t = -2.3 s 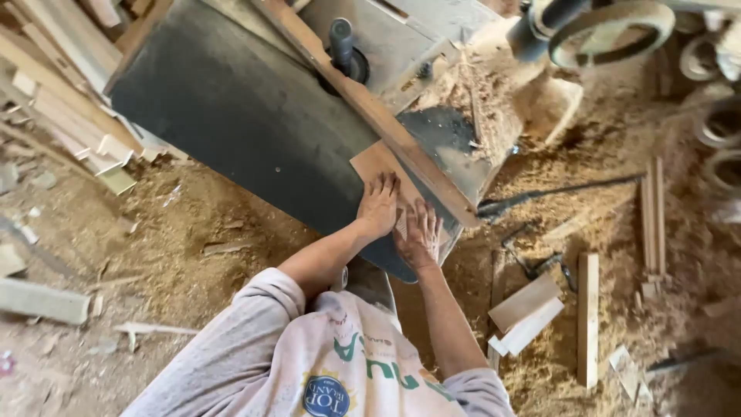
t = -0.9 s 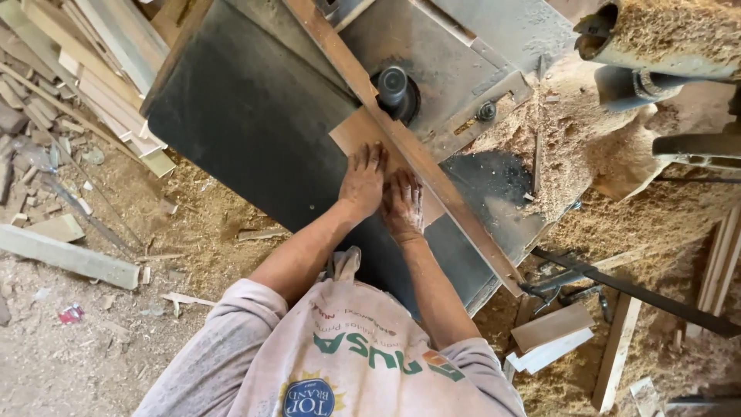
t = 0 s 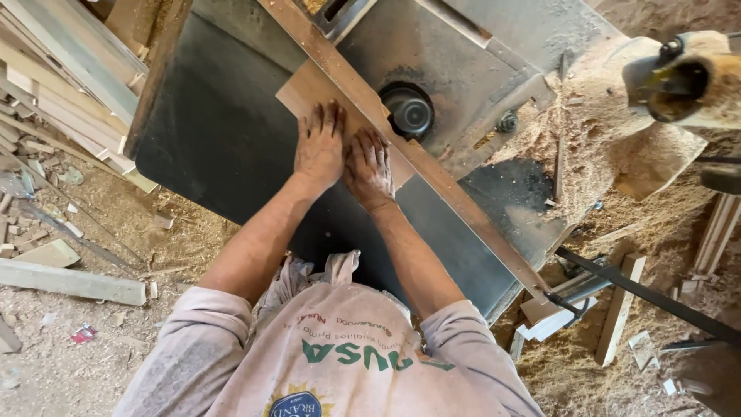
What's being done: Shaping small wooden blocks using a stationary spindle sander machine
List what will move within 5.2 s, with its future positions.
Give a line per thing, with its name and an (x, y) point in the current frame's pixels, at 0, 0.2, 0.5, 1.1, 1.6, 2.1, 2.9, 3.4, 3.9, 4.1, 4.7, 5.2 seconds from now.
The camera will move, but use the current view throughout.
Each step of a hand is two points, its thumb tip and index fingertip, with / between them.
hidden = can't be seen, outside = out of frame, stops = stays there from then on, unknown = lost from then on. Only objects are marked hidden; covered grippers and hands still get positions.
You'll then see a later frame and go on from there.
small rectangular wooden block: (345, 127) (327, 112) (299, 80) (328, 219) (433, 291) (446, 270) (441, 226) (422, 202) (396, 176) (382, 160) (321, 105) (286, 151)
left hand: (343, 145)/(341, 112) (328, 130)/(324, 94) (297, 95)/(294, 59) (323, 268)/(322, 217) (430, 307)/(447, 286) (440, 283)/(449, 261) (437, 240)/(436, 220) (413, 218)/(420, 194) (387, 195)/(393, 169) (375, 181)/(378, 155) (322, 124)/(322, 89) (283, 196)/(285, 144)
right hand: (344, 161)/(352, 137) (326, 148)/(335, 120) (303, 118)/(310, 91) (328, 255)/(343, 226) (452, 316)/(459, 298) (437, 297)/(455, 275) (429, 247)/(442, 225) (414, 229)/(426, 204) (393, 203)/(400, 178) (378, 192)/(386, 166) (328, 132)/(330, 110) (289, 199)/(290, 167)

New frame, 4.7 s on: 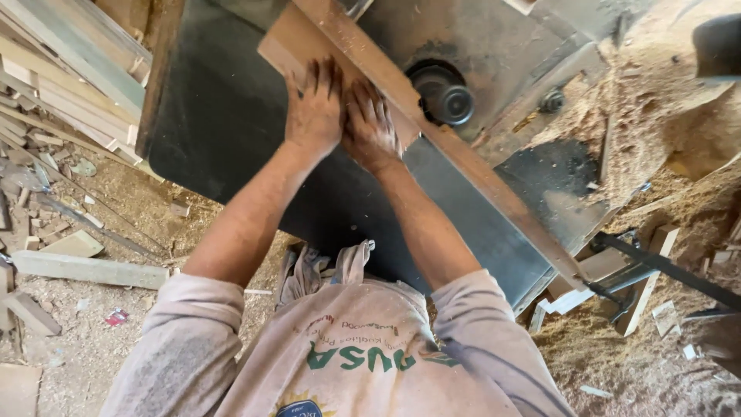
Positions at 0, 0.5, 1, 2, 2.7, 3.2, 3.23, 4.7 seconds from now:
small rectangular wooden block: (338, 83) (301, 138) (391, 300) (484, 236) (458, 197) (430, 168) (426, 165) (377, 244)
left hand: (339, 105)/(338, 64) (301, 188)/(301, 131) (369, 292)/(389, 281) (478, 249)/(477, 220) (447, 210)/(451, 183) (421, 183)/(422, 155) (418, 180)/(419, 153) (373, 285)/(372, 250)
right hand: (347, 114)/(349, 89) (307, 188)/(307, 155) (480, 314)/(448, 258) (477, 260)/(489, 243) (450, 226)/(462, 204) (426, 197)/(436, 175) (422, 194)/(432, 172) (385, 274)/(397, 248)

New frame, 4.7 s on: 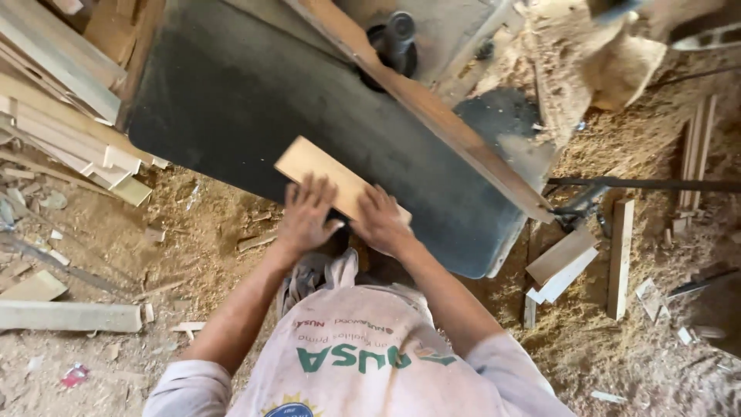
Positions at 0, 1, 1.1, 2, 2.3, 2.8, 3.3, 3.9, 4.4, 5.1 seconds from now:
small rectangular wooden block: (340, 189) (446, 187) (445, 180) (410, 135) (392, 121) (351, 90) (295, 39) (325, 169) (403, 190) (374, 162)
left hand: (340, 227)/(334, 186) (438, 194)/(442, 168) (439, 184)/(441, 161) (404, 141)/(404, 124) (387, 129)/(386, 110) (346, 100)/(344, 80) (293, 53)/(287, 14) (314, 201)/(310, 154) (398, 232)/(380, 193) (373, 202)/(349, 170)
right hand: (352, 224)/(361, 197) (437, 213)/(449, 189) (438, 202)/(449, 178) (407, 165)/(411, 138) (392, 151)/(395, 126) (349, 123)/(355, 95) (300, 72)/(300, 45) (341, 195)/(325, 171) (394, 183)/(401, 169) (364, 149)/(367, 143)

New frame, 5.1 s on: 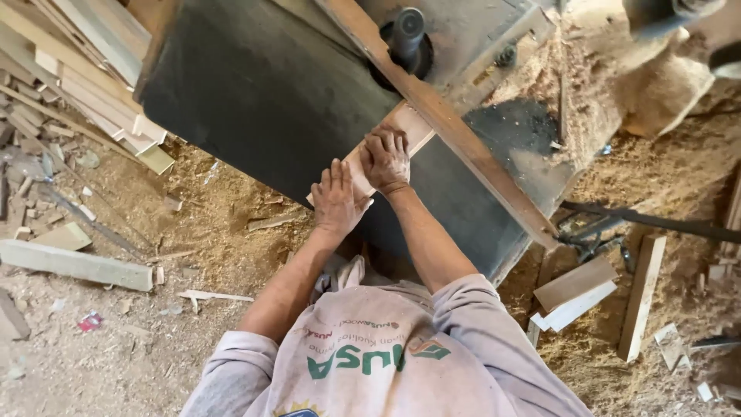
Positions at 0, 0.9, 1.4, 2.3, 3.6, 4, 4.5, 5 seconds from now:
small rectangular wooden block: (373, 159) (329, 107) (318, 97) (380, 210) (356, 138) (344, 122) (331, 112) (319, 103)
left hand: (369, 201)/(346, 164) (326, 154)/(300, 113) (313, 149)/(287, 106) (350, 221)/(338, 195) (349, 184)/(333, 145) (336, 172)/(319, 131) (326, 162)/(308, 122) (314, 152)/(295, 112)
right hand: (362, 144)/(366, 139) (313, 96)/(319, 89) (301, 88)/(305, 77) (357, 206)/(363, 189) (351, 122)/(357, 108) (337, 107)/(343, 93) (325, 97)/(331, 82) (311, 88)/(317, 74)

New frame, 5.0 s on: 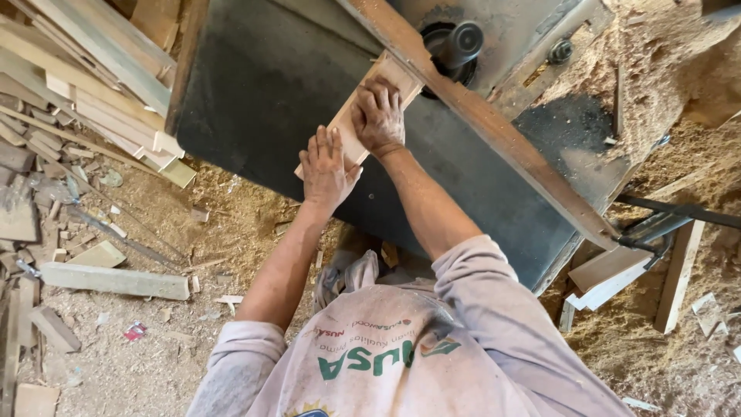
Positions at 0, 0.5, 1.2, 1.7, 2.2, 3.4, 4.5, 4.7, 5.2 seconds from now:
small rectangular wooden block: (360, 119) (375, 192) (438, 224) (453, 196) (432, 169) (394, 131) (371, 151) (405, 210) (433, 222)
left hand: (357, 170)/(336, 131) (378, 240)/(372, 242) (406, 256)/(406, 220) (433, 248)/(419, 210) (411, 222)/(396, 185) (375, 190)/(356, 150) (357, 210)/(335, 174) (383, 266)/(370, 223) (388, 243)/(378, 220)
right hand: (351, 105)/(357, 89) (348, 204)/(341, 180) (438, 237)/(448, 215) (445, 186)/(453, 166) (419, 162)/(427, 140) (377, 123)/(386, 99) (354, 171)/(358, 143) (391, 258)/(391, 216) (413, 232)/(418, 211)

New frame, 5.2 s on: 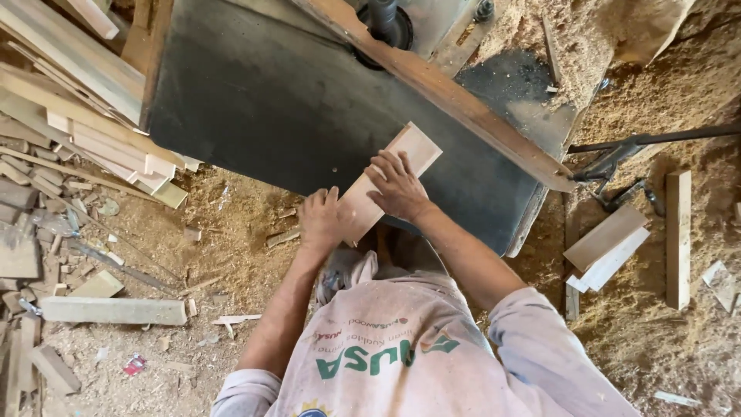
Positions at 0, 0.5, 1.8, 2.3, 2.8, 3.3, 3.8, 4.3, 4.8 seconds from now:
small rectangular wooden block: (386, 183) (389, 155) (342, 116) (330, 112) (323, 102) (320, 96) (305, 143) (484, 263) (556, 294)
left hand: (347, 210)/(334, 189) (379, 210)/(362, 172) (338, 172)/(316, 134) (327, 166)/(305, 127) (318, 162)/(295, 123) (313, 154)/(291, 116) (299, 202)/(279, 165) (440, 247)/(464, 222) (530, 242)/(544, 214)
right hand: (366, 193)/(367, 170) (381, 156)/(385, 135) (334, 116)/(337, 86) (321, 110)/(325, 80) (311, 104)/(314, 74) (309, 99)/(313, 68) (313, 181)/(345, 152) (472, 261)/(479, 260) (546, 294)/(550, 293)

